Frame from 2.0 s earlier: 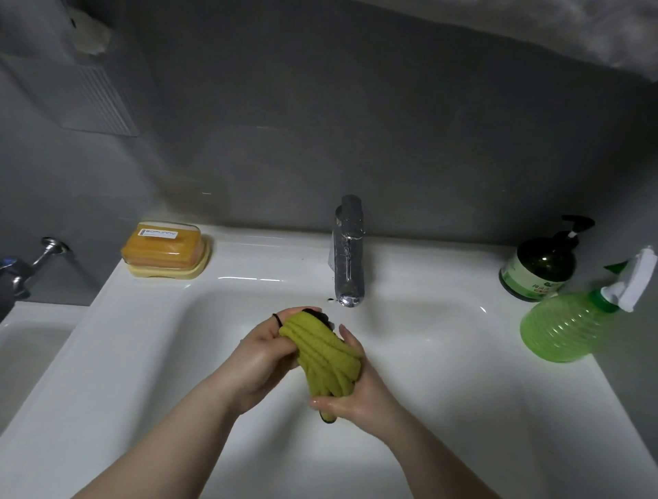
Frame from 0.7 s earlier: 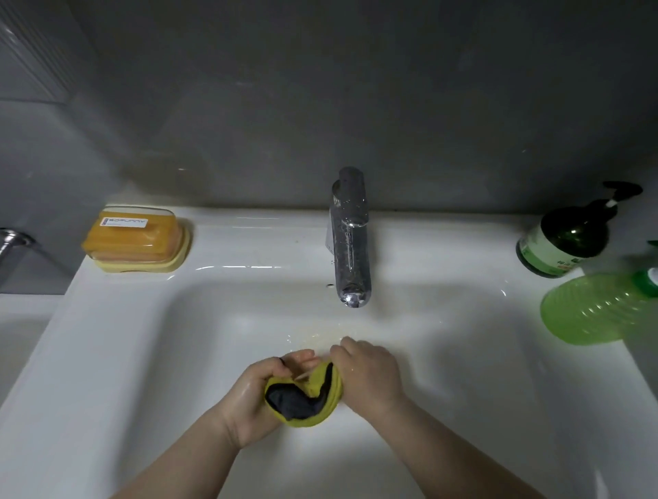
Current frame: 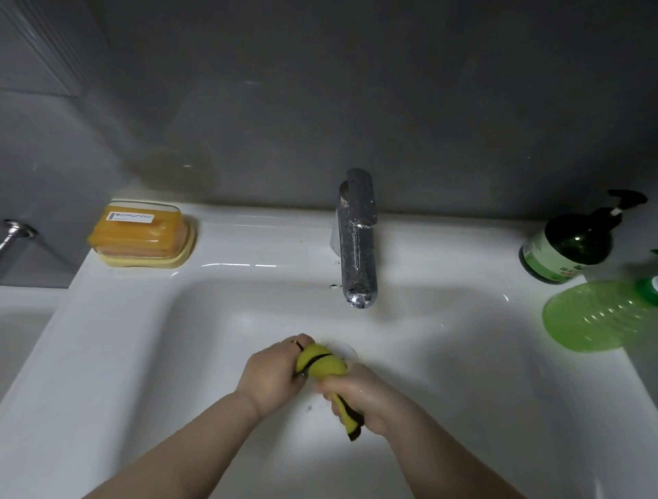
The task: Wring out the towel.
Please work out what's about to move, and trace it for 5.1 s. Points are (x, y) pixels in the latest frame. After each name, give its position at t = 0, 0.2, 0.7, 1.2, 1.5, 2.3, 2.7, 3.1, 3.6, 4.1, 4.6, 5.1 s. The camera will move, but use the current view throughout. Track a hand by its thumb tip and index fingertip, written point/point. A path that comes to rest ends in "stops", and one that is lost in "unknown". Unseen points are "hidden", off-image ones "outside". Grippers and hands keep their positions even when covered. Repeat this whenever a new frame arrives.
yellow-green towel with black trim: (327, 368) (328, 351) (342, 361) (327, 349) (319, 367) (313, 383) (313, 338) (308, 347) (301, 365) (307, 363) (301, 388) (290, 352)
left hand: (305, 362)/(312, 346) (327, 347)/(329, 368) (316, 340)/(336, 327) (348, 346)/(341, 340) (328, 350)/(334, 352) (310, 323)/(327, 342) (325, 335)/(332, 334) (319, 345)/(327, 343) (301, 306)/(303, 336) (314, 317)/(301, 344) (305, 350)/(293, 364) (295, 316)/(293, 315)
right hand: (315, 391)/(313, 393) (332, 354)/(317, 355) (305, 371)/(297, 358) (331, 352)/(318, 364) (296, 391)/(286, 397) (319, 390)/(315, 374) (308, 347)/(295, 361) (289, 376)/(291, 368) (298, 370)/(303, 355) (277, 378)/(285, 376) (278, 413)/(289, 407) (274, 389)/(280, 349)

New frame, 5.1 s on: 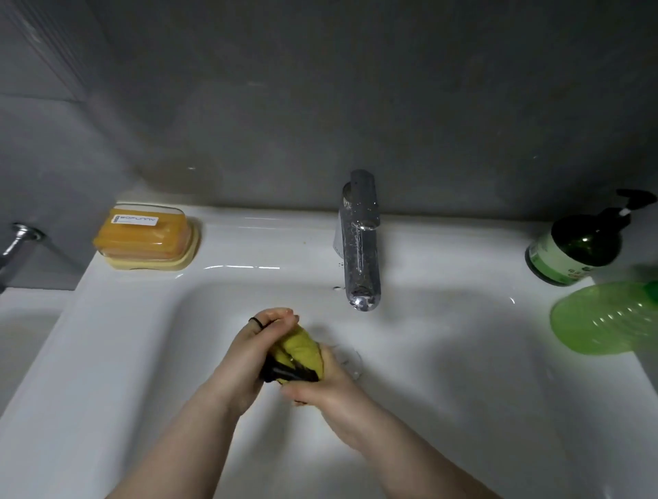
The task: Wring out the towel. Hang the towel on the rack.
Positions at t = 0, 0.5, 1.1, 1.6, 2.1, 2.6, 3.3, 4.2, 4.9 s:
yellow-green towel with black trim: (294, 356) (296, 370) (343, 351) (350, 387) (299, 367) outside hidden hidden hidden
left hand: (299, 320)/(297, 319) (282, 342)/(279, 324) (270, 344)/(283, 329) (325, 353)/(331, 340) (221, 285)/(236, 310) outside unknown
right hand: (279, 394)/(285, 353) (322, 379)/(352, 375) (360, 350)/(336, 362) (361, 403)/(328, 360) (345, 361)/(324, 404) unknown

